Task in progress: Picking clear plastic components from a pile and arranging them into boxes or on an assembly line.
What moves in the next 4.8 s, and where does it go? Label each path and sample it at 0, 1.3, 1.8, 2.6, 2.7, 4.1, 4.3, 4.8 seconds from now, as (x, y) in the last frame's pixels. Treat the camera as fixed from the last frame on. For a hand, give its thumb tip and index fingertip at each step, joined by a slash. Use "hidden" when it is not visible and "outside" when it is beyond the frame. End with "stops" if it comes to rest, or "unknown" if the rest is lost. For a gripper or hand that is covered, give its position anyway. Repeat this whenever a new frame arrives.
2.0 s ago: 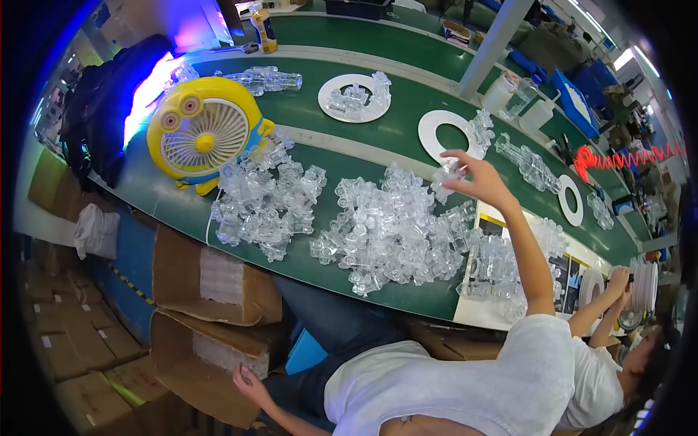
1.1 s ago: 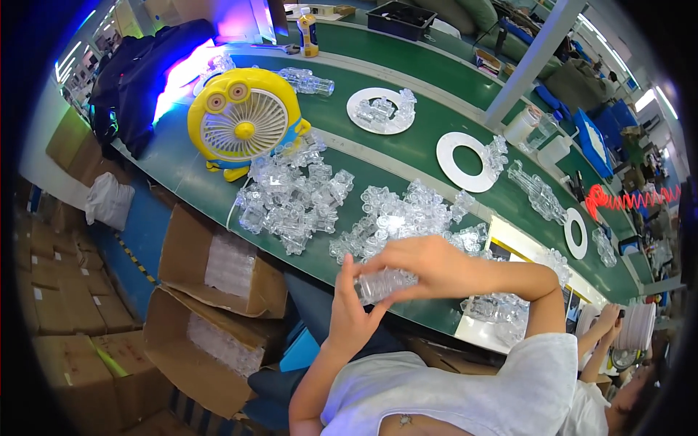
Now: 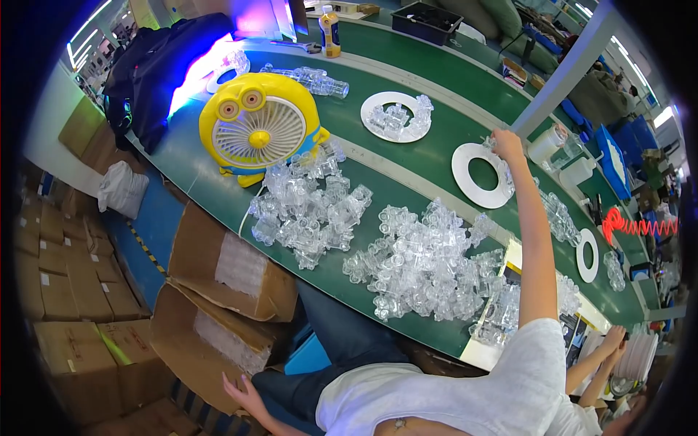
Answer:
clear plastic component: (490, 143) (472, 150) (472, 150) hidden hidden hidden hidden hidden
clear plastic component: hidden (342, 203) (348, 304) (457, 128) (458, 128) (446, 112) hidden hidden
left hand: (240, 377)/(222, 372) (252, 368)/(234, 358) (352, 330)/(325, 301) (252, 373)/(243, 361) (249, 375)/(241, 364) (249, 373)/(241, 364) (254, 367)/(245, 359) (266, 387)/(253, 384)
right hand: (494, 150)/(495, 136) (362, 219)/(335, 200) (364, 322)/(329, 287) (451, 133)/(461, 120) (452, 133)/(462, 121) (437, 111)/(445, 99) (397, 159)/(392, 141) (299, 389)/(292, 382)

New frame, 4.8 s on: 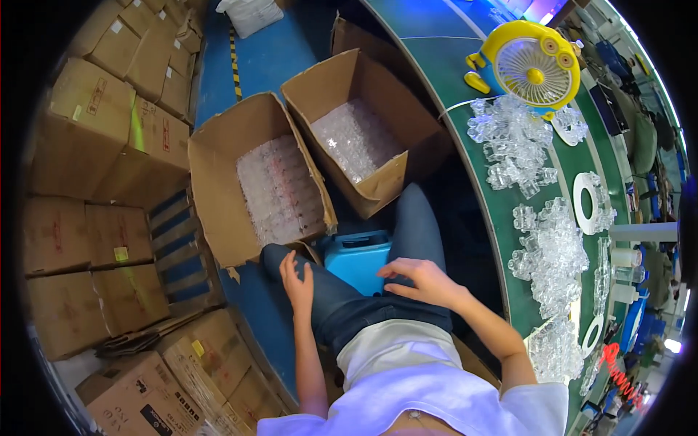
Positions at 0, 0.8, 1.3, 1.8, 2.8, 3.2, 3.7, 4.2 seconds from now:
torn cardboard box of pinkish clear parts: (262, 183) (262, 183) (262, 183) (234, 175) (238, 164) (227, 151) stops
open cardboard box of clear parts: (360, 131) (360, 131) (360, 131) (360, 131) (348, 128) (336, 114) stops
left hand: (306, 265)/(294, 252) (324, 252)/(309, 234) (308, 277)/(290, 264) (302, 263)/(276, 254) (297, 204)/(295, 213) (276, 236)/(264, 226) (260, 286)/(243, 276) (277, 269)/(265, 257)
right hand: (391, 289)/(387, 277) (388, 269)/(385, 262) (405, 242)/(402, 235) (385, 199)/(395, 173) (308, 191)/(315, 190) (355, 214)/(352, 199) (416, 248)/(414, 239) (417, 247)/(414, 240)

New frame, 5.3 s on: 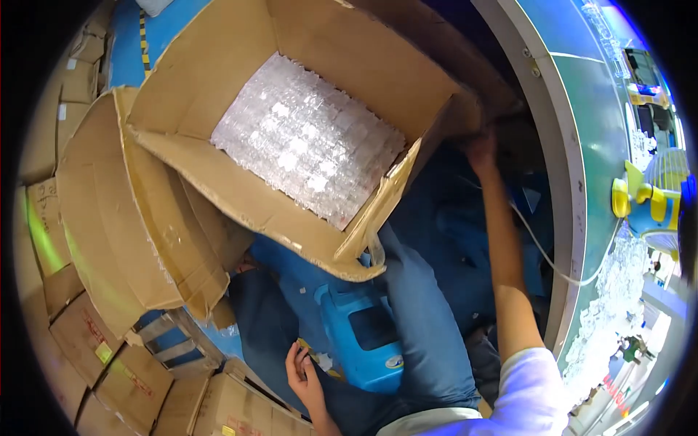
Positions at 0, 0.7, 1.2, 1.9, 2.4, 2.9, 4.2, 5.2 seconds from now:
cardboard box with black logo and loose parts: hidden hidden hidden hidden (500, 148) (489, 141) (501, 134) (532, 138)
left hand: (307, 358)/(296, 344) (324, 343)/(311, 329) (322, 348)/(311, 334) (311, 357)/(302, 344) (310, 366)/(300, 352) (286, 396)/(272, 381) unknown
right hand: (488, 128)/(477, 122) (467, 84)/(457, 84) (529, 143)/(538, 138) (539, 149)/(545, 142) (528, 149)/(533, 142) (524, 126)/(529, 119) (507, 139)/(514, 136) (501, 130)/(510, 124)

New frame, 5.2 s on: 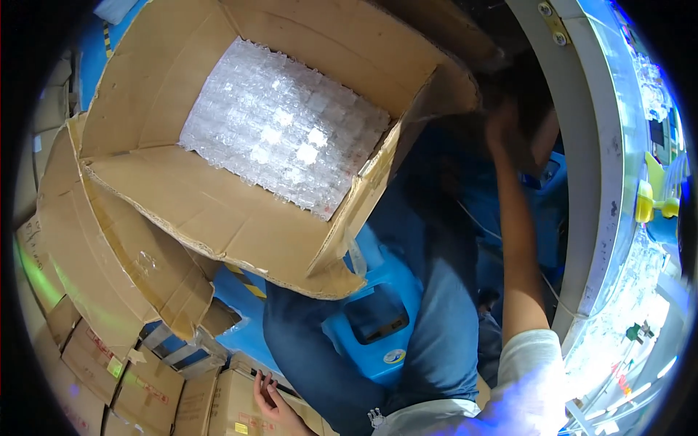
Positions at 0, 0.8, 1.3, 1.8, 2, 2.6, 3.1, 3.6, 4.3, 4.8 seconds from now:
cardboard box with black logo and loose parts: (518, 109) (443, 140) (413, 171) (440, 228) (422, 239) (440, 268) (422, 273) (377, 250) (412, 284) (390, 299)
clear plastic blister tray: hidden hidden hidden hidden hidden (427, 286) (421, 292) (389, 263) (393, 313) (374, 329)
left hand: (265, 391)/(255, 379) (269, 414)/(257, 403) (281, 402)/(271, 389) (390, 309)/(361, 284) (405, 246)/(364, 246) (410, 289)/(409, 279) (433, 346)/(432, 330) (395, 327)/(392, 311) (376, 353)/(370, 335) (391, 415)/(391, 394)
right hand: (482, 102)/(492, 95) (475, 162)/(480, 155) (425, 201)/(428, 194) (433, 258)/(437, 252) (416, 289)/(414, 279) (493, 305)/(495, 289) (445, 293)/(429, 284) (409, 287)/(400, 274) (353, 366)/(350, 360) (398, 335)/(387, 324)

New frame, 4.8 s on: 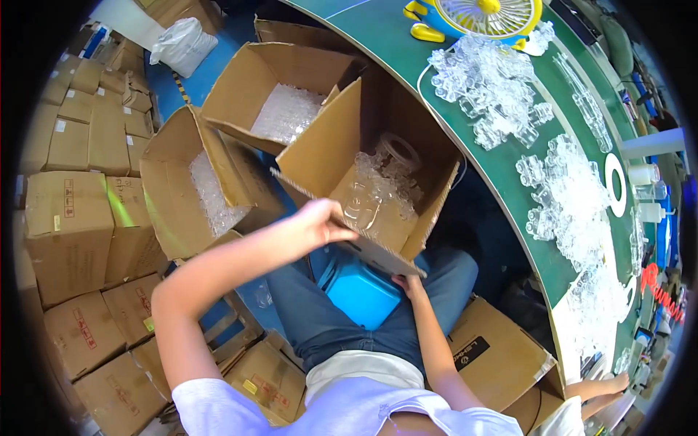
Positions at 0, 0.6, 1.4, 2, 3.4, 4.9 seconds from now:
cardboard box with black logo and loose parts: (369, 174) (371, 177) (386, 201) (403, 197) (392, 196) (330, 190)
clear plastic blister tray: (363, 204) (362, 199) (360, 192) (359, 203) (340, 228) hidden
left hand: (345, 211)/(353, 210) (358, 129)/(350, 155) (362, 210)/(357, 220) (367, 228)/(357, 233) (338, 259)/(320, 241) (222, 307)/(186, 253)
right hand: (407, 257)/(402, 257) (406, 241)/(391, 247) (352, 303)/(358, 301) (398, 279)/(423, 268) (363, 303)/(388, 280) (274, 313)/(274, 300)

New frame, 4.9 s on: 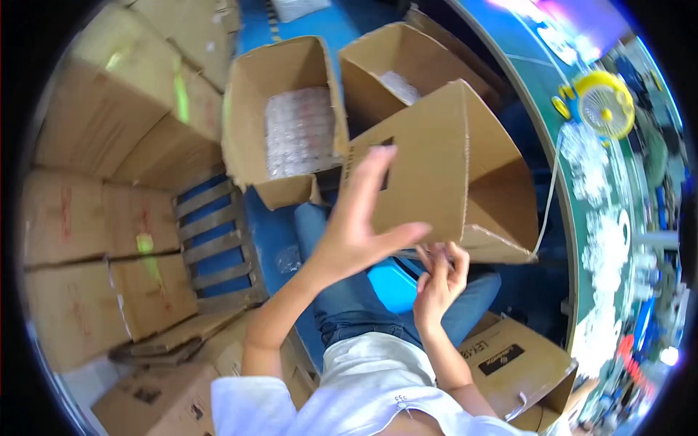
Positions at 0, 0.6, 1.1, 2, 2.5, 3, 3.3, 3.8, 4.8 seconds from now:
cardboard box with black logo and loose parts: (442, 180) (435, 199) (433, 175) (184, 266) (195, 226) (204, 254) stops
clear plastic blister tray: hidden hidden (366, 156) (170, 305) (195, 270) (203, 277) hidden hidden (437, 214)
left hand: (424, 227)/(395, 153) (409, 197)/(413, 181) (323, 237)/(345, 176) (222, 388)/(210, 390) (214, 319)/(203, 325) (192, 274)/(182, 274) (224, 266)/(219, 254) (242, 261)/(238, 253) (422, 255)/(429, 252)
right hand: (442, 257)/(446, 244) (414, 257)/(404, 244) (518, 300)/(487, 289) (166, 194)/(183, 189) (197, 221)/(197, 218) (448, 239)/(449, 232) (400, 252)/(398, 246) (449, 262)/(448, 257) (477, 255)/(462, 238)

